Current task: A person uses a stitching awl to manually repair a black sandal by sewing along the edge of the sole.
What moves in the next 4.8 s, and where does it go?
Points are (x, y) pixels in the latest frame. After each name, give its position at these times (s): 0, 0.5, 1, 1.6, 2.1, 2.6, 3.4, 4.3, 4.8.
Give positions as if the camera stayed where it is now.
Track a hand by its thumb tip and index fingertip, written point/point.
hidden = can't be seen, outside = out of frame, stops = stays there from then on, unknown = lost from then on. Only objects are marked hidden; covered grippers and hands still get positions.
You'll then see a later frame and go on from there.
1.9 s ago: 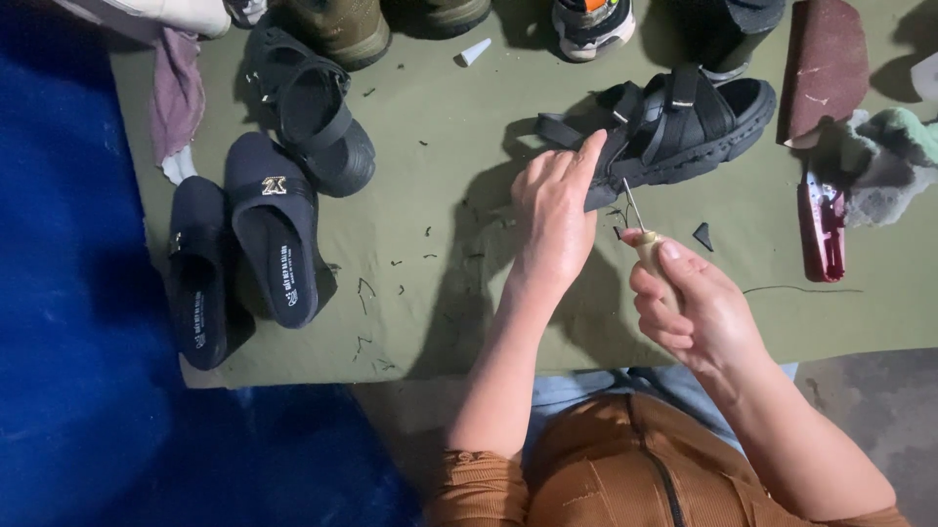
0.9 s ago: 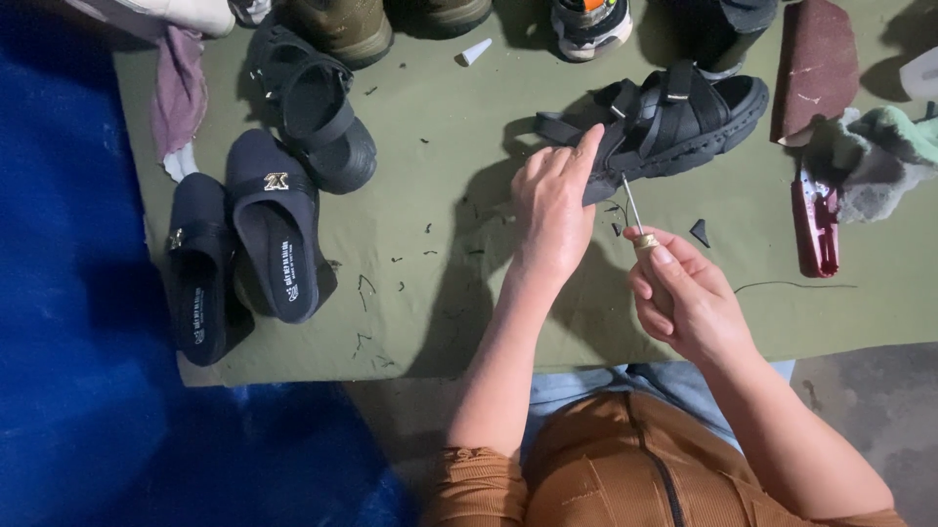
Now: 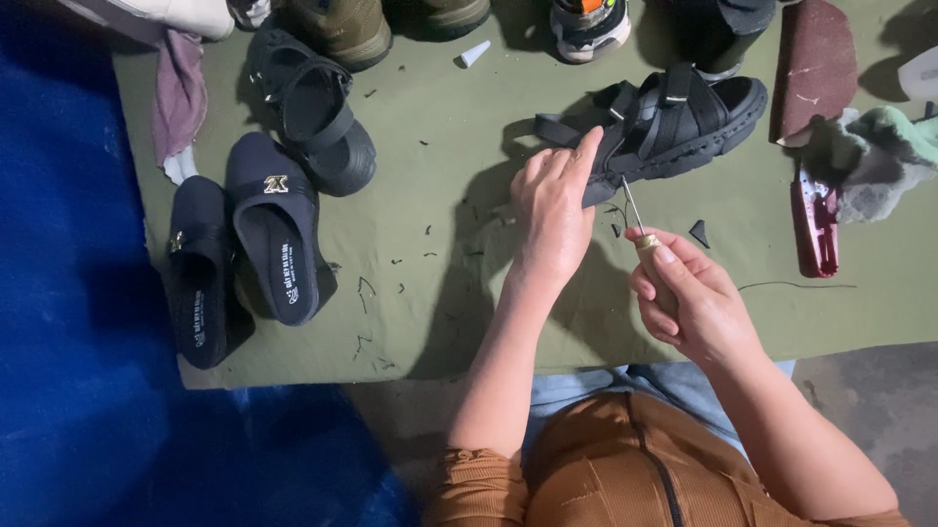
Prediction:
wooden-handled stitching awl: (646, 244) (656, 237) (652, 252) (699, 241) (678, 225) (668, 257) (621, 308) (662, 237) (662, 229)
long black thread: (747, 287) (747, 287) (747, 287) (747, 287) (747, 287) (730, 300) (705, 305) (631, 291) (631, 291)
left hand: (583, 200)/(596, 132) (583, 208)/(594, 133) (585, 211)/(593, 133) (576, 204)/(593, 135) (584, 208)/(591, 131) (593, 199)/(601, 129) (597, 201)/(608, 182) (598, 204)/(601, 187) (595, 205)/(599, 185)
right hand: (662, 250)/(633, 230) (657, 256)/(662, 218) (653, 273)/(655, 236) (695, 268)/(704, 230) (630, 225)/(654, 244) (617, 243)/(640, 254) (591, 295)/(590, 271) (662, 253)/(658, 217) (668, 254)/(661, 215)

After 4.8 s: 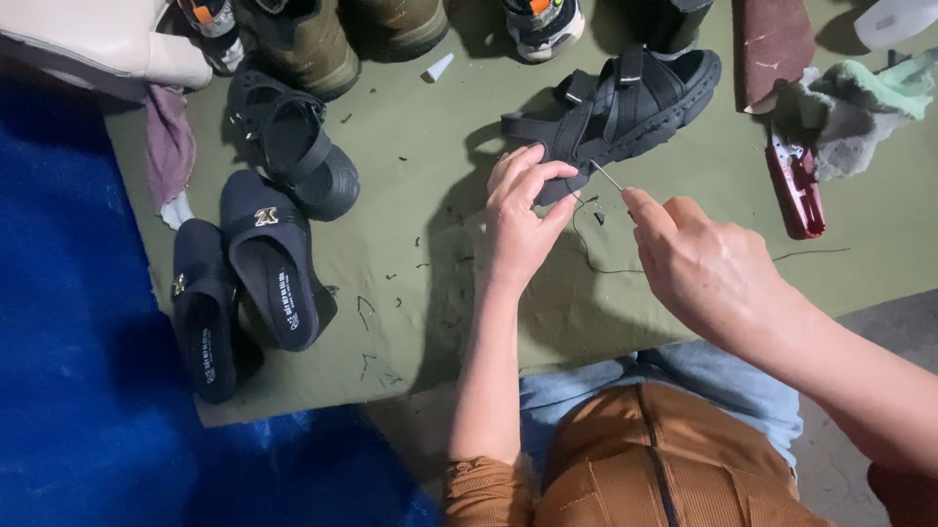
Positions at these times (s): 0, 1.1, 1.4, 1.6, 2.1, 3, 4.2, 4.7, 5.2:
wooden-handled stitching awl: (635, 208) (625, 199) (623, 203) (620, 205) (615, 199) (624, 198) (614, 190) stops
left hand: (569, 194)/(569, 174) (565, 189)/(566, 171) (562, 186)/(568, 169) (561, 187)/(566, 168) (562, 186)/(562, 139) (565, 182)/(565, 124) (555, 176)/(560, 120) stops
right hand: (644, 231)/(632, 194) (632, 215)/(617, 189) (627, 212)/(611, 186) (624, 211)/(612, 186) (621, 216)/(609, 187) (623, 217)/(620, 184) (603, 202)/(597, 181) (611, 193)/(592, 183) (601, 200)/(604, 173)

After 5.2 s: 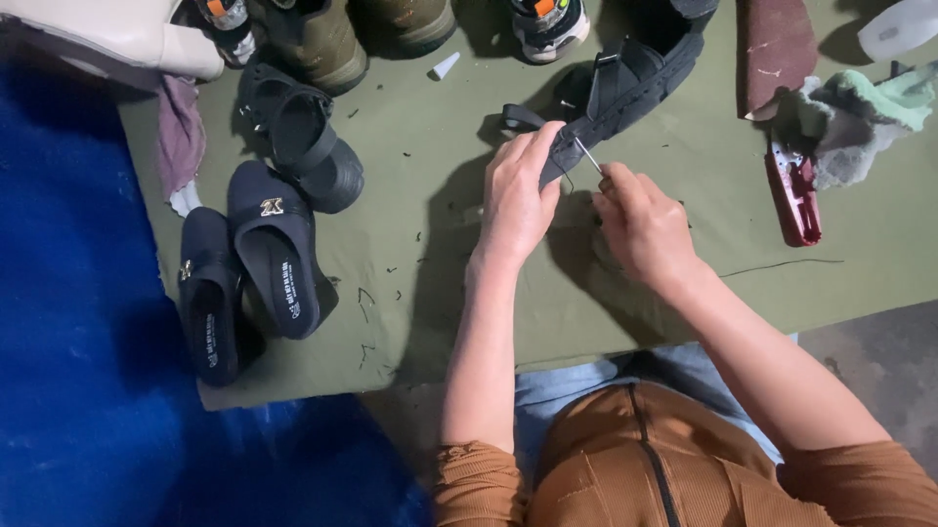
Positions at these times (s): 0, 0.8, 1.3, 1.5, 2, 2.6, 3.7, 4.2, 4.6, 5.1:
right hand: (600, 198)/(603, 171) (608, 188)/(590, 181) (607, 200)/(606, 175) (615, 185)/(595, 180) (602, 209)/(606, 176) (612, 216)/(625, 195) (606, 207)/(593, 221) (619, 209)/(592, 218) (623, 204)/(586, 212) (594, 209)/(602, 190)

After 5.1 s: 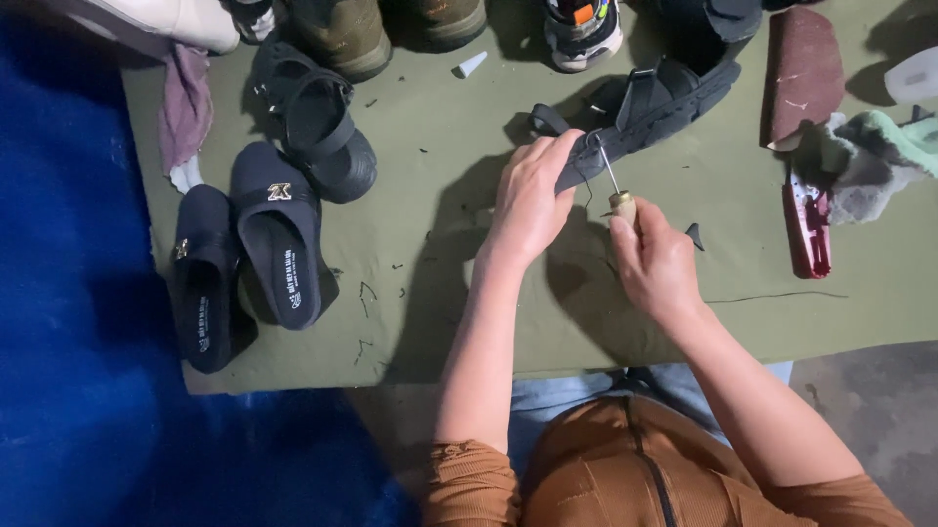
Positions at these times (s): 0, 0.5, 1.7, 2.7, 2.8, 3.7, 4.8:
black strappy sandal: (638, 120) (640, 118) (640, 130) (645, 131) (646, 130) (644, 124) (655, 166)
wooden-handled stitching awl: (621, 205) (630, 206) (636, 236) (636, 221) (635, 225) (624, 205) (628, 256)
left hand: (565, 186)/(580, 132) (565, 183)/(578, 134) (564, 197)/(582, 146) (569, 199)/(588, 144) (569, 198)/(588, 143) (565, 192)/(586, 140) (571, 219)/(588, 148)
right hand: (615, 223)/(623, 205) (638, 206)/(613, 221) (633, 221)/(604, 222) (618, 226)/(636, 208) (620, 229)/(620, 213) (611, 231)/(607, 220) (621, 259)/(597, 251)

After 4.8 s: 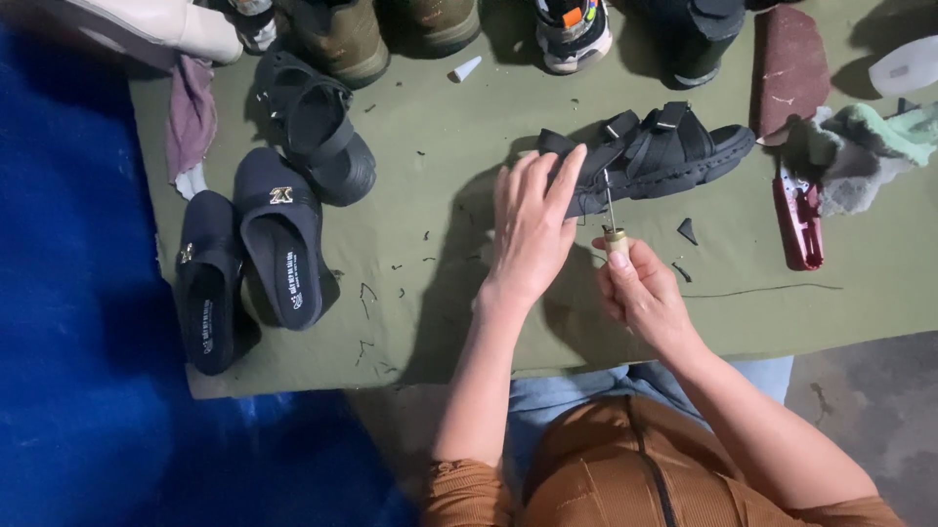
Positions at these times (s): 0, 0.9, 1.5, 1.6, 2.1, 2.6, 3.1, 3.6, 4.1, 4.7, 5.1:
black strappy sandal: (645, 161) (648, 173) (639, 178) (639, 178) (640, 168) (639, 172) (639, 171) (633, 174) (637, 178) (632, 181) (628, 182)
long black thread: (693, 296) (693, 296) (695, 304) (701, 307) (701, 307) (585, 257) (596, 265) (656, 293) (638, 246) (630, 250) (628, 248)
left hand: (567, 216)/(580, 146) (598, 216)/(581, 198) (612, 244)/(599, 247) (599, 258)/(580, 249) (567, 222)/(571, 176) (567, 233)/(568, 183) (569, 223)/(574, 181) (575, 231)/(595, 187) stops
right hand: (616, 254)/(592, 247) (617, 262)/(596, 261) (616, 266)/(595, 260) (619, 268)/(604, 254) (613, 287)/(643, 239) (583, 222)/(613, 224) (606, 225)/(618, 227) (656, 184)/(663, 194) (657, 120)/(662, 112) (646, 119)/(644, 114) (666, 123)/(670, 132)

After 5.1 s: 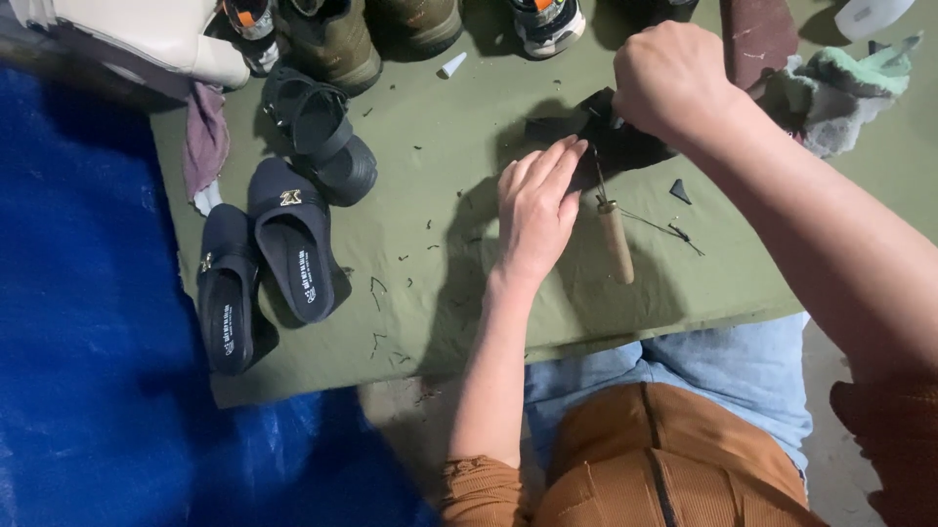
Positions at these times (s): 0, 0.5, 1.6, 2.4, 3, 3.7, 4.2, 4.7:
black strappy sandal: (613, 139) (607, 136) (627, 129) (626, 130) (629, 132) (578, 133) (574, 134) (595, 141)
long black thread: (624, 211) (624, 212) (632, 191) (613, 189) (610, 199) (652, 228) (649, 217) (638, 203)
left hand: (571, 193)/(582, 144) (565, 190)/(581, 143) (572, 182)/(581, 147) (573, 184)/(581, 147) (574, 189)/(581, 150) (565, 189)/(564, 174) (565, 190)/(585, 154) (566, 181)/(590, 158)
right hand: (644, 84)/(650, 93) (649, 74)/(652, 76) (640, 194)/(641, 171) (622, 195)/(621, 193) (624, 204)/(622, 205) (606, 142)/(618, 155) (597, 128)/(605, 145) (612, 102)/(624, 114)

